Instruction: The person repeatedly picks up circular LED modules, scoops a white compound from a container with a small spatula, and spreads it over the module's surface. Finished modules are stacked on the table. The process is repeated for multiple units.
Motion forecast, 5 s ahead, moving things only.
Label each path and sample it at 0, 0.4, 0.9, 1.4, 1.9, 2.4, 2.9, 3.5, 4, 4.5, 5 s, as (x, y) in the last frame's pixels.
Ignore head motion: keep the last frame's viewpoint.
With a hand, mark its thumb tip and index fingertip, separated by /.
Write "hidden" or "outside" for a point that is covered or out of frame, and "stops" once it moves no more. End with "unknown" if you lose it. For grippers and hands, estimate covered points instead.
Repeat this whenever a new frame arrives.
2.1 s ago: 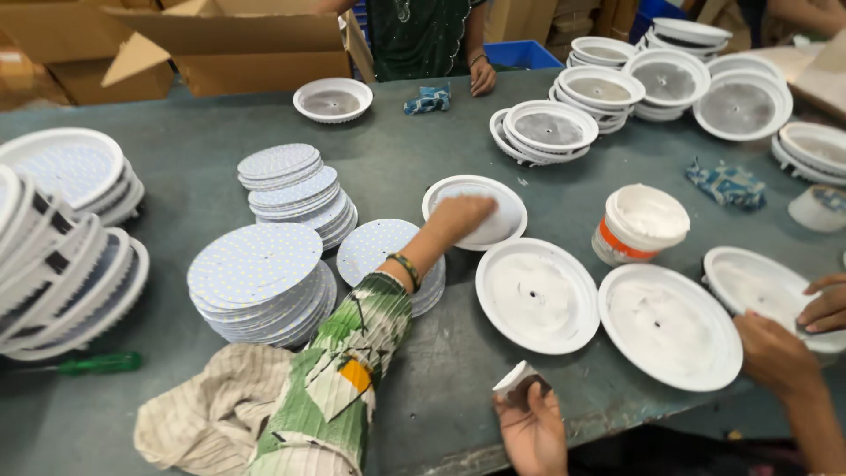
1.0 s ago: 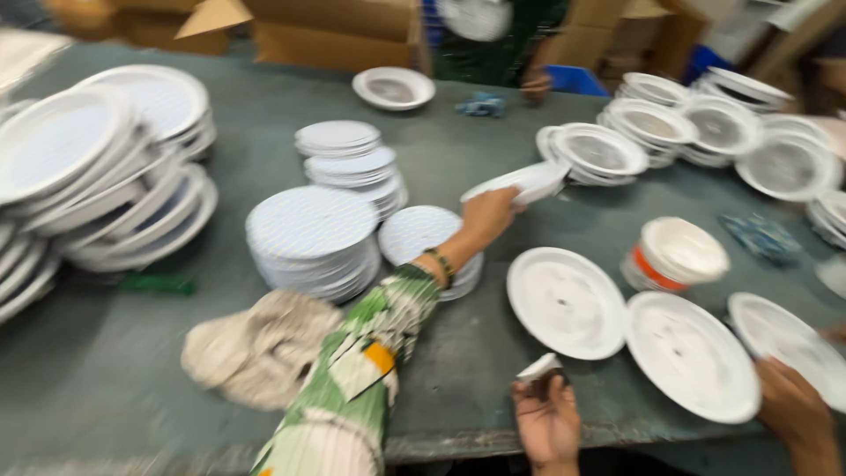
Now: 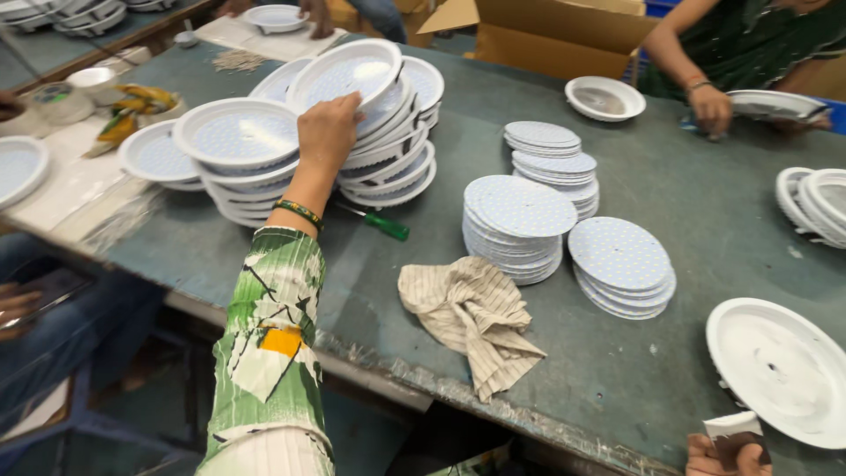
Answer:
white lamp housing with LED board fitted: (344, 79) (344, 83) (376, 88) stops
small flat spatula: (735, 435) (711, 423) (735, 463) (706, 473) outside outside (692, 308) (642, 268) (615, 276) (583, 306) (642, 321)
empty white paste-coated lamp housing: (777, 369) (777, 369) (777, 369) (751, 371) (701, 391) stops
round LED board with metal back: (617, 253) (617, 253) (617, 253) (617, 253) (611, 251) (616, 256) (594, 303) (598, 313) (596, 310) (593, 300) (592, 309)
left hand: (364, 113)/(359, 99) (376, 125)/(363, 102) (674, 312)/(700, 277) (689, 327)/(685, 317) (628, 306)/(644, 246) (584, 268)/(601, 245) (570, 284)/(591, 286) (586, 295)/(612, 295) (581, 283)/(614, 296) (560, 256)/(611, 279) (558, 254)/(609, 275)
right hand: (745, 425)/(694, 410) (737, 432)/(726, 417) outside/(754, 467) outside/(725, 472) outside outside/(748, 475) (694, 328)/(702, 310) (642, 291)/(647, 266) (616, 290)/(619, 273) (598, 333)/(585, 313) (653, 352)/(653, 328)

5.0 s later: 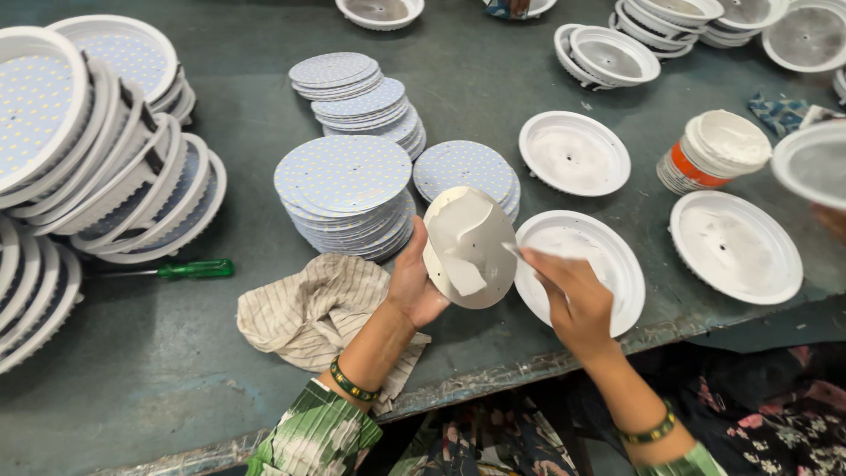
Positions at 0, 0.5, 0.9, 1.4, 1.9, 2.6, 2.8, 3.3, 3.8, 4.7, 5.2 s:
small flat spatula: (517, 251) (503, 250) (536, 253) (458, 245) (442, 228) (502, 243) (472, 225) (517, 270) (506, 238) (486, 209) (465, 308)
round LED board with metal back: (468, 247) (464, 242) (465, 244) (466, 240) (464, 241) (472, 254) (471, 250) (472, 250) (471, 249) (462, 240) (450, 243)
left hand: (413, 218)/(469, 214) (403, 218)/(461, 212) (408, 218)/(462, 212) (417, 225)/(468, 218) (423, 222)/(470, 226) (429, 226)/(483, 228) (430, 227)/(481, 225) (425, 223)/(475, 218) (420, 224)/(467, 209) (411, 223)/(461, 211) (401, 227)/(444, 208)
right hand: (537, 274)/(528, 255) (521, 280)/(501, 264) (555, 273)/(542, 252) (489, 267)/(469, 244) (472, 246)/(453, 226) (525, 262)/(509, 246) (505, 242)/(486, 225) (538, 284)/(518, 268) (533, 254)/(515, 244) (514, 226)/(498, 210) (502, 325)/(479, 307)

